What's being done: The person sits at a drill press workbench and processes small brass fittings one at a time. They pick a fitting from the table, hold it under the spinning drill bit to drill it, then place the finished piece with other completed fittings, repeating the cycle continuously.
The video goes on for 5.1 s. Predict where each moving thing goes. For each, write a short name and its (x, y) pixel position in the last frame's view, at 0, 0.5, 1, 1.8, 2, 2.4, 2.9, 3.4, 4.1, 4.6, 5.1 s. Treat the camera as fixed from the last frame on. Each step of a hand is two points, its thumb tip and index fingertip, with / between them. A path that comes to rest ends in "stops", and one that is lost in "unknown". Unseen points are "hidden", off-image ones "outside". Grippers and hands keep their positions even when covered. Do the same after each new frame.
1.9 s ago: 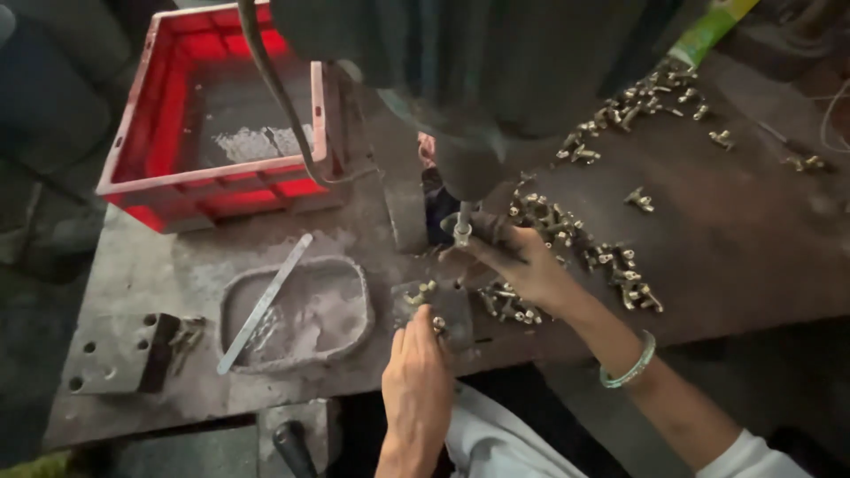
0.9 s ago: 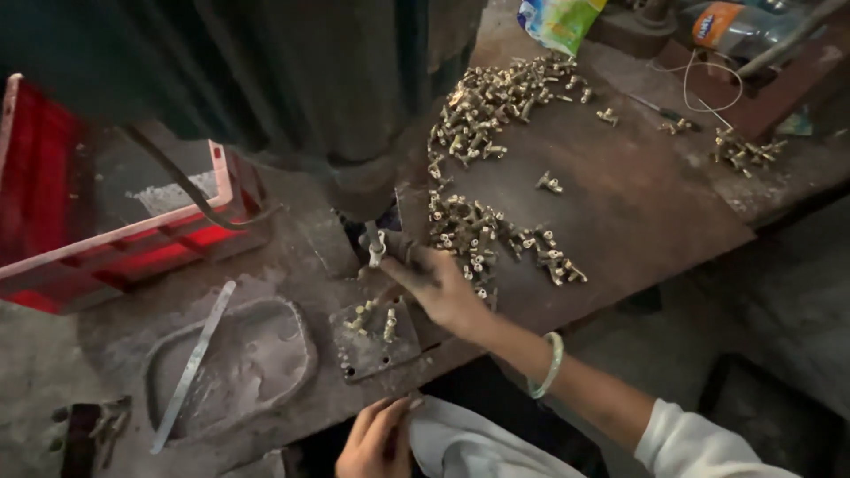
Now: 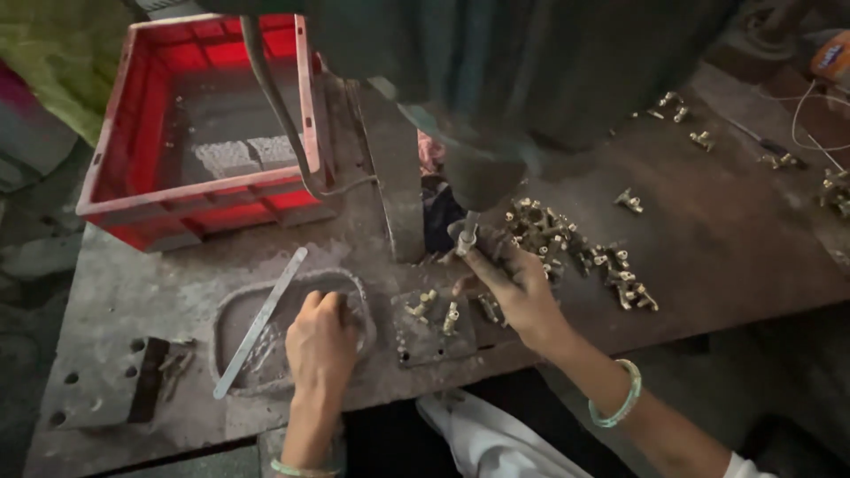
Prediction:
brass valve fitting: (466, 240) (466, 240) (466, 239) (465, 235) (462, 236) (450, 238) (445, 310) hidden hidden hidden hidden
brass valve fitting: (452, 316) (452, 316) (452, 316) (452, 316) (452, 316) (452, 316) (452, 316) (452, 316) (469, 291) (485, 294) (452, 251)
yellow brass T-shaped key: (421, 307) (421, 307) (421, 307) (413, 302) (412, 336) (436, 278) (416, 301) stops
left hand: (342, 312)/(341, 308) (364, 330)/(362, 315) (442, 353)/(435, 335) (422, 316)/(407, 298) (422, 350)/(403, 326) (426, 301)/(385, 260) (433, 331)/(430, 313) (397, 317)/(391, 289) (468, 308)/(453, 279) (484, 312)/(472, 290) (444, 362)/(426, 337)
right hand: (473, 256)/(457, 242) (471, 254)/(455, 237) (469, 252)/(457, 246) (471, 257)/(456, 238) (470, 257)/(456, 247) (470, 268)/(455, 254) (477, 350)/(476, 337) (468, 315)/(462, 306) (480, 291)/(470, 274) (462, 321)/(458, 298) (417, 247)/(415, 260)

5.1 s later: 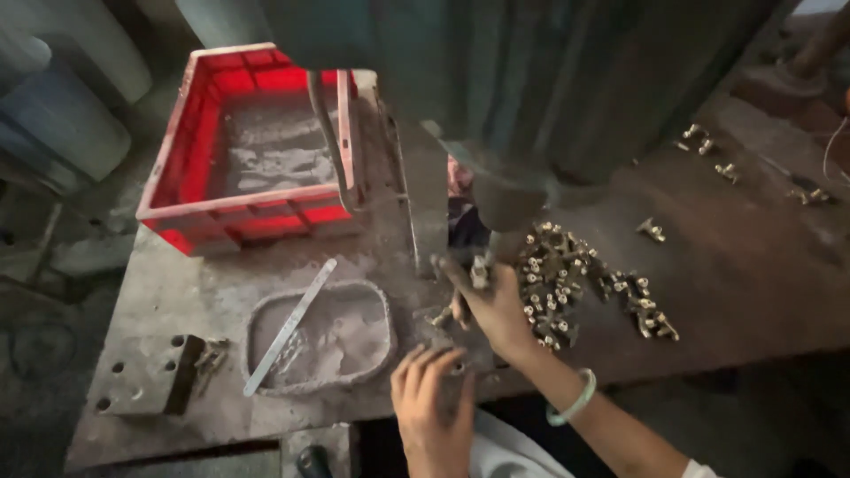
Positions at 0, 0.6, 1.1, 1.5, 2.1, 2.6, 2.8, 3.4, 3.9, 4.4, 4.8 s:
brass valve fitting: (479, 272) (492, 267) (493, 270) (491, 260) (484, 258) (488, 273) (488, 270) (481, 258) (490, 256) (488, 258) (483, 268)
brass valve fitting: hidden hidden hidden hidden hidden hidden hidden (504, 350) (479, 345) (459, 342) (459, 342)
left hand: (468, 376)/(452, 351) (498, 409)/(490, 380) (505, 414)/(496, 384) (501, 355)/(491, 317) (493, 383)/(490, 355) (584, 314)/(577, 298) (581, 296)/(572, 282) (498, 376)/(493, 342) (470, 351)/(471, 329) (498, 380)/(495, 358) (361, 334)/(363, 323)
right hand: (447, 267)/(445, 279) (461, 262)/(470, 275) (461, 260)/(467, 267) (463, 272)/(456, 270) (450, 283)/(464, 292) (456, 258)/(462, 273) (456, 257)/(460, 269) (446, 285)/(461, 294) (450, 277)/(472, 293) (452, 256)/(463, 275) (455, 253)/(450, 259)

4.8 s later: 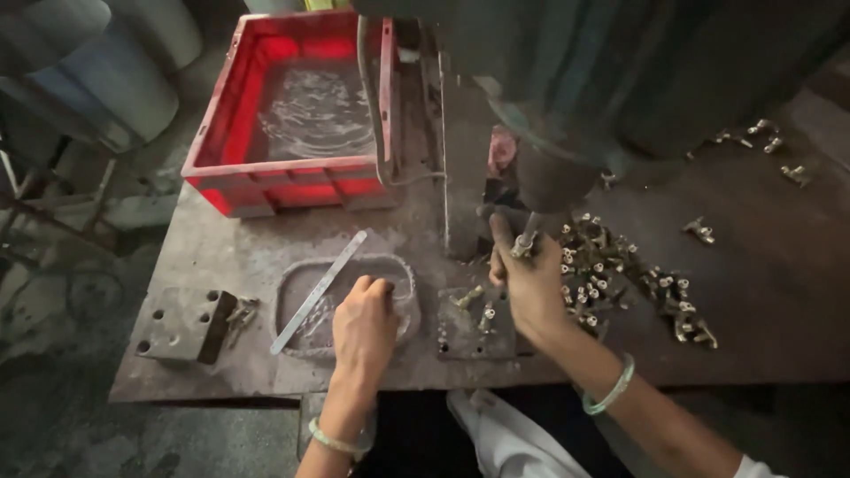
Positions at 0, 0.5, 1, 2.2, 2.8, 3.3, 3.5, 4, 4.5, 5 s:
brass valve fitting: (525, 246) (524, 244) (527, 241) (520, 245) (517, 242) (516, 242) (521, 240) (517, 242) (498, 253) hidden
yellow brass T-shaped key: (467, 299) (467, 299) (467, 299) hidden hidden hidden (459, 298) (448, 333) (497, 250) (464, 287)
left hand: (390, 301)/(393, 290) (402, 311)/(400, 300) (486, 355)/(479, 339) (485, 310)/(482, 293) (483, 308)/(480, 289) (480, 312)/(481, 287) (463, 312)/(458, 291) (456, 342)/(439, 314) (502, 290)/(507, 255) (482, 356)/(478, 331)
right hand: (496, 227)/(490, 233) (495, 225)/(492, 233) (499, 227)/(508, 252) (499, 229)/(508, 251) (491, 242)/(508, 249) (491, 237)/(510, 244) (491, 235)/(503, 244) (482, 234)/(505, 266) (484, 269)/(488, 251) (507, 350)/(502, 330)

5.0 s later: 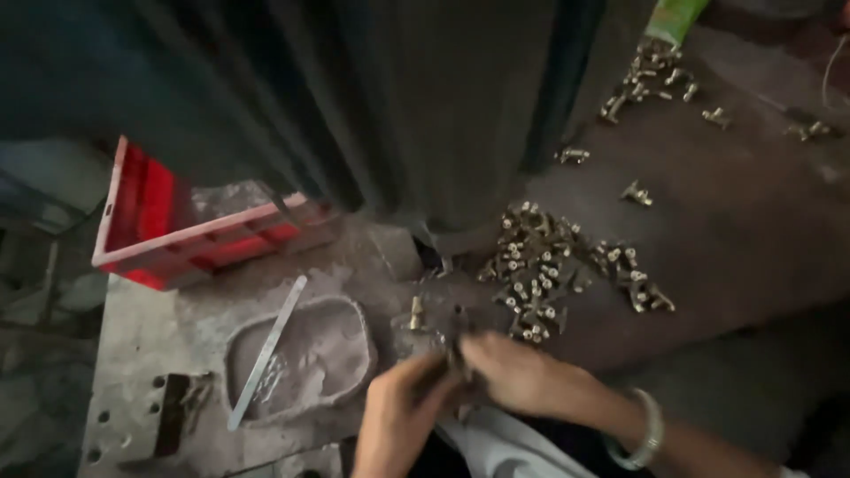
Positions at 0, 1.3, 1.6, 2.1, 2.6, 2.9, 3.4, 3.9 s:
brass valve fitting: hidden (445, 262) (449, 264) (441, 282) (438, 279) (448, 261) stops
brass valve fitting: hidden hidden hidden (508, 343) (464, 340) (444, 339) stops
left hand: (448, 383)/(439, 358) (531, 335)/(523, 310) (563, 252)/(566, 227) (484, 380)/(484, 344) (458, 347)/(461, 323) (499, 354)/(497, 333) (350, 342)/(352, 330) (397, 375)/(393, 361)
right hand: (476, 365)/(469, 346) (454, 286)/(448, 292) (462, 282)/(447, 278) (458, 289)/(441, 283) (455, 284)/(439, 278) (455, 282)/(445, 272) stops

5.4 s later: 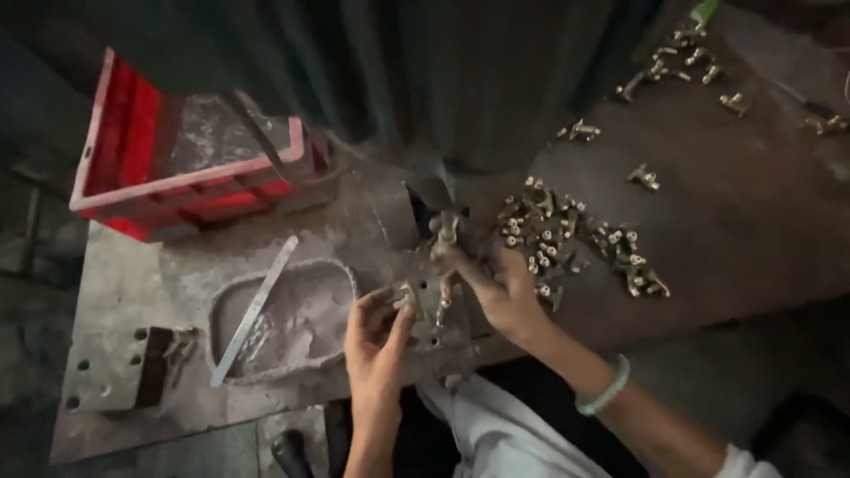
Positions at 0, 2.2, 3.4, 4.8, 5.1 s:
brass valve fitting: (446, 235) (451, 227) (437, 357) hidden hidden
brass valve fitting: hidden hidden (162, 412) (145, 414) (153, 404)
left hand: (408, 310)/(393, 296) (190, 428)/(173, 423) (419, 338)/(419, 322) (144, 426)/(129, 403) (157, 421)/(146, 395)
right hand: (455, 257)/(441, 243) (463, 242)/(449, 237) (473, 385)/(485, 362) (520, 358)/(512, 343) (475, 325)/(471, 317)

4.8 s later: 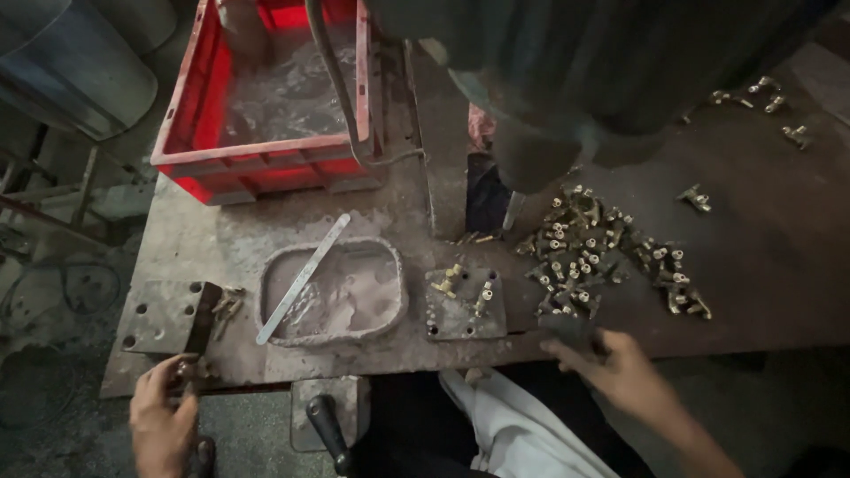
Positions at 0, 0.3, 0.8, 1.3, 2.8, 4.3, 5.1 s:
brass valve fitting: (483, 299) (479, 305) (714, 231) (751, 240) (769, 249) stops
brass valve fitting: (190, 370) (198, 363) (203, 361) (194, 372) (502, 308) (514, 295) (560, 296)
left hand: (189, 382)/(178, 358) (201, 378)/(194, 352) (205, 374)/(200, 358) (193, 383)/(181, 373) (513, 320)/(511, 296) (499, 327)/(509, 286) (508, 320)/(506, 294)
right hand: (562, 358)/(552, 343) (518, 321)/(514, 313) (726, 251)/(734, 233) (741, 259)/(773, 260) (582, 267)/(546, 260) (556, 273)/(531, 259) (590, 288)/(575, 282)

